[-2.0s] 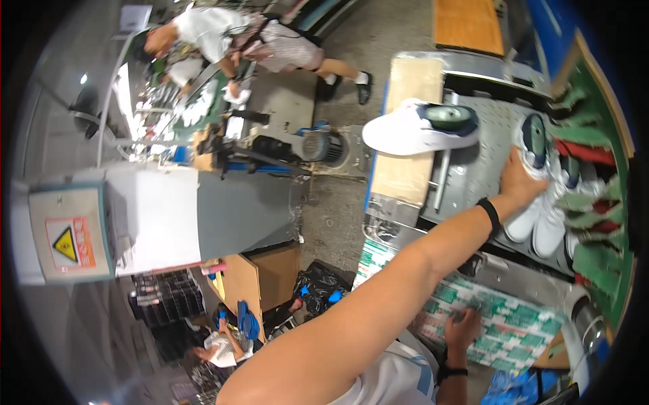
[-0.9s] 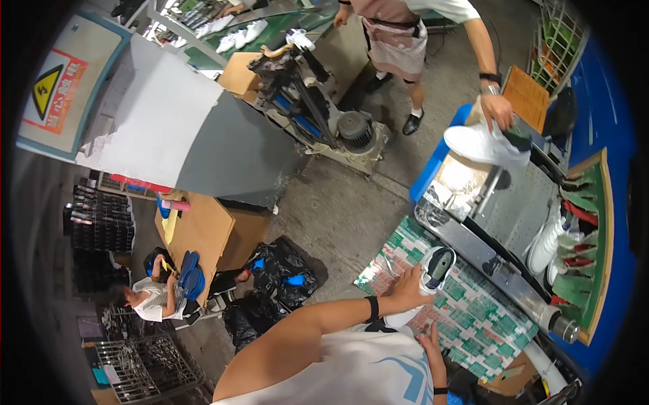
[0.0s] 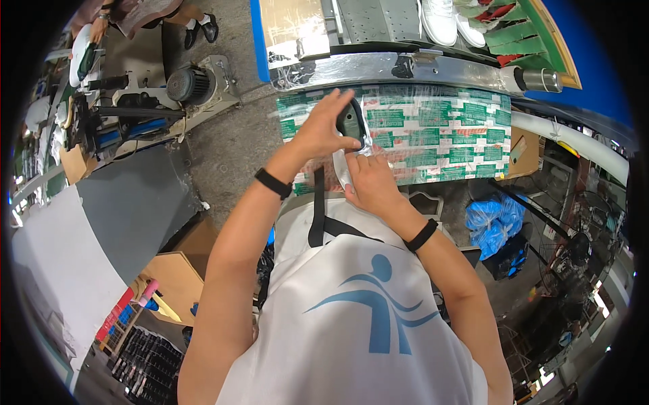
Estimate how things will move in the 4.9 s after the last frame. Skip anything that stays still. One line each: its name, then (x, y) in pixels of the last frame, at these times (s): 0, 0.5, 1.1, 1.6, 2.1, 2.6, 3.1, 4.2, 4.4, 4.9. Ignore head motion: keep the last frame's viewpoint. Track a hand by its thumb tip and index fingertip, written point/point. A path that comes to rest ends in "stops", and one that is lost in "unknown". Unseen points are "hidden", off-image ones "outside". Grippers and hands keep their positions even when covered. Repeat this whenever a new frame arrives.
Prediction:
white sneaker with green last: (351, 142) (355, 149) (361, 148) (361, 148) (360, 155) (357, 152) (360, 146) outside (280, 16) (280, 16)
white sneaker with green last: (439, 18) (439, 18) (439, 18) (439, 18) (439, 18) (439, 18) (439, 18) (439, 18) outside outside
small white-handled hand tool: (361, 200) (312, 208) (374, 192) (368, 197) (362, 201) (357, 205) (376, 173) (415, 188) (413, 191) (418, 188)
left hand: (355, 137)/(342, 88) (350, 143)/(354, 97) (353, 148)/(350, 96) (354, 147)/(350, 94) (354, 146)/(351, 94) (352, 149)/(350, 96) (347, 148)/(342, 90) outside (425, 18)/outside outside
right hand: (349, 189)/(348, 152) (317, 212)/(316, 187) (367, 196)/(375, 162) (359, 183)/(369, 152) (359, 202)/(368, 168) (351, 212)/(353, 179) (365, 185)/(376, 152) (415, 173)/(410, 165) (412, 174)/(405, 167) (417, 175)/(413, 172)

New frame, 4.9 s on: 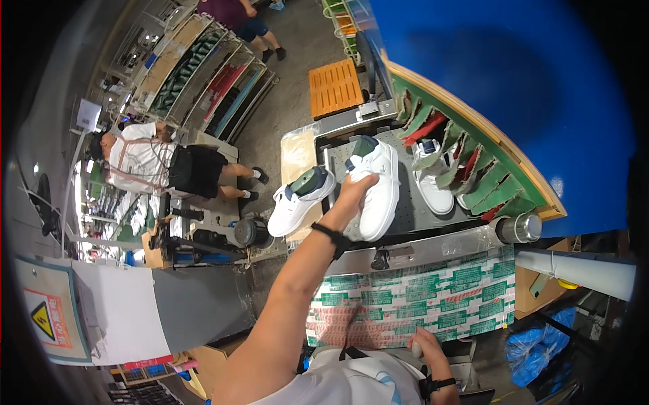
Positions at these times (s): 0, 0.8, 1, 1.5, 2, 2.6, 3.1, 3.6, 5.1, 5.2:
white sneaker with green last: (373, 186) (354, 334) (353, 311) (352, 318) (355, 312) (356, 320) (355, 318) (358, 316) (295, 196) (294, 198)
small white-handled hand tool: (417, 346) (389, 328) (379, 321) hidden hidden hidden (358, 347) hidden (399, 347) (400, 348)
left hand: (378, 180)/(377, 170) (361, 327)/(341, 306) (361, 312)/(352, 293) (326, 272)/(311, 257) (352, 311)/(355, 278) (355, 319)/(351, 279) (354, 318)/(350, 279) (357, 319)/(355, 281) (304, 193)/(296, 171) (322, 193)/(312, 169)
right hand: (412, 337)/(419, 331) (371, 328)/(378, 319) (371, 332)/(384, 320) (343, 353)/(347, 329) (327, 340)/(341, 324) (358, 355)/(368, 331) (350, 351)/(366, 328) (343, 352)/(350, 330) (397, 333)/(407, 324) (399, 335)/(408, 326)

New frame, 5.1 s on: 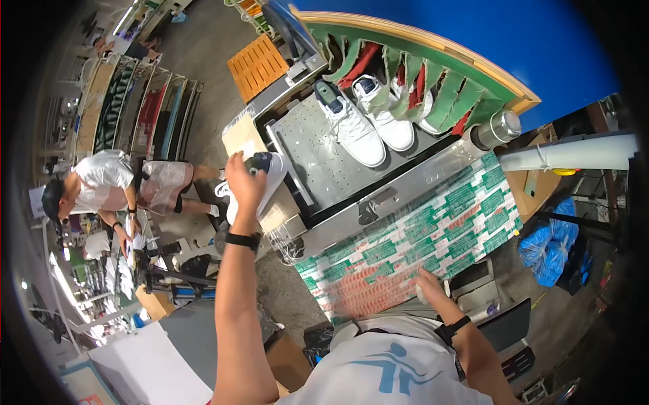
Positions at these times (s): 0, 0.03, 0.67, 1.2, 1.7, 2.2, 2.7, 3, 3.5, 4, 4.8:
white sneaker with green last: (351, 127) (351, 127) (315, 152) (351, 300) (361, 276) (366, 279) (369, 279) (369, 279) (371, 276) (370, 279) (372, 269)
small white-handled hand tool: (421, 293) (422, 293) (429, 285) (396, 281) (404, 298) (399, 309) (394, 321) hidden hidden hidden hidden
left hand: (262, 176)/(246, 158) (280, 169)/(262, 149) (303, 145)/(313, 142) (352, 303)/(341, 289) (355, 276)/(360, 281) (366, 282)/(351, 243) (365, 280)/(348, 241) (369, 279)/(347, 241) (367, 277)/(347, 240) (367, 279)/(348, 239) (368, 285)/(337, 264)
right hand: (413, 280)/(418, 267) (416, 281)/(420, 269) (423, 268)/(419, 274) (384, 272)/(385, 257) (393, 286)/(390, 285) (374, 313)/(366, 288) (386, 335)/(383, 307) (390, 321)/(386, 293) (368, 318)/(368, 291) (388, 319)/(382, 294) (373, 301)/(376, 275)

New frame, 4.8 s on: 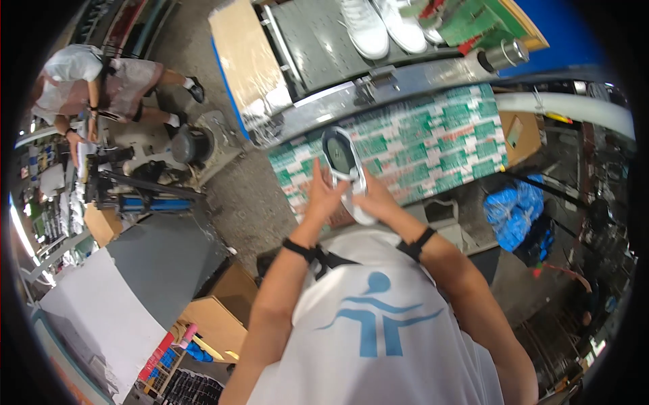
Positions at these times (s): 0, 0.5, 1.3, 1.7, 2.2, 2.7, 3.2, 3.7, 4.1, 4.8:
white sneaker with green last: (347, 172) (275, 157) (232, 70) stops
white sneaker with green last: (364, 27) (364, 27) (324, 31) (305, 164) (343, 179) stops
small white-handled hand tool: hidden hidden hidden hidden (388, 203) (376, 211) (362, 220) (371, 230) (328, 204) hidden
left hand: (344, 185)/(309, 162) (276, 162)/(253, 148) (337, 21)/(321, 20) (314, 164)/(295, 141) (334, 172)/(297, 152) (337, 179)/(336, 133) (341, 180)/(332, 127) (340, 172)/(322, 120) stops
right hand: (350, 204)/(352, 179) (369, 185)/(374, 158) (394, 182)/(407, 148) (399, 181)/(413, 149) (382, 217)/(388, 188) (345, 218)/(340, 187) (349, 243)/(345, 210) (364, 235)/(367, 198) (326, 226)/(332, 196) (360, 223)/(361, 189)

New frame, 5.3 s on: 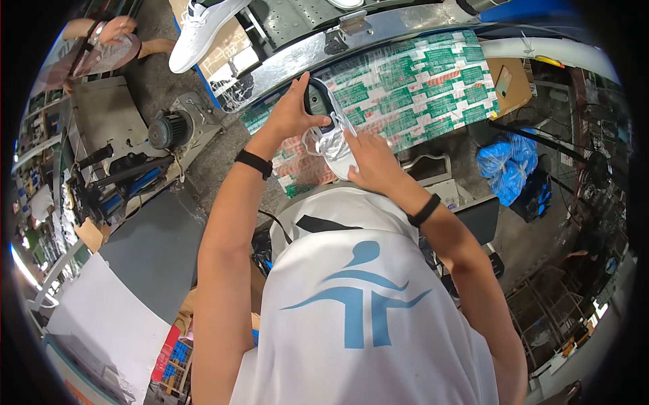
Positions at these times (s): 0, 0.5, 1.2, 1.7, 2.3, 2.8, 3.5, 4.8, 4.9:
white sneaker with green last: (331, 130) (333, 129) (333, 128) (311, 146) (213, 32) (201, 38) stops
white sneaker with green last: (346, 3) (346, 3) (346, 3) (346, 3) (346, 3) outside (321, 125) (328, 122) (328, 122)
small white-handled hand tool: hidden hidden (366, 135) hidden hidden hidden (388, 149) hidden hidden
left hand: (329, 125)/(307, 75) (331, 124)/(310, 73) (339, 120)/(297, 85) (308, 147)/(296, 139) (232, 15)/outside outside (326, 130)/(299, 118) (324, 122)/(302, 81) (324, 122)/(302, 81)
right hand: (352, 170)/(349, 135) (347, 180)/(345, 145) (354, 152)/(361, 126) (344, 160)/(340, 128) (389, 132)/(392, 123) (389, 130)/(387, 123) (377, 132)/(372, 121) (329, 169)/(323, 136) (324, 170)/(322, 137)

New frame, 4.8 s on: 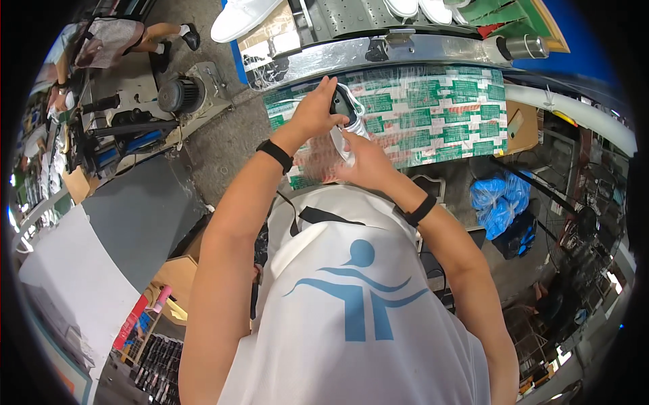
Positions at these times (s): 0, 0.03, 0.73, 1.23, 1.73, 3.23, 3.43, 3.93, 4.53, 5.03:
white sneaker with green last: (348, 124) (348, 123) (349, 128) (346, 127) (346, 129) (298, 128) (260, 26) outside stops
white sneaker with green last: (402, 6) (402, 6) (402, 6) (402, 6) (402, 6) (402, 6) (402, 6) outside (322, 119) (346, 124)
left hand: (345, 123)/(333, 78) (345, 122)/(334, 78) (347, 120)/(329, 78) (350, 120)/(330, 78) (345, 120)/(328, 78) (299, 136)/(277, 127) (260, 43)/(241, 17) outside (332, 115)/(319, 97) (340, 141)/(333, 145)
right hand: (341, 169)/(342, 136) (337, 169)/(341, 137) (380, 187)/(379, 152) (351, 172)/(354, 135) (360, 184)/(360, 148) (375, 137)/(377, 110) (402, 133)/(411, 111) (405, 137)/(414, 109) (407, 141)/(419, 112) (381, 165)/(390, 136)

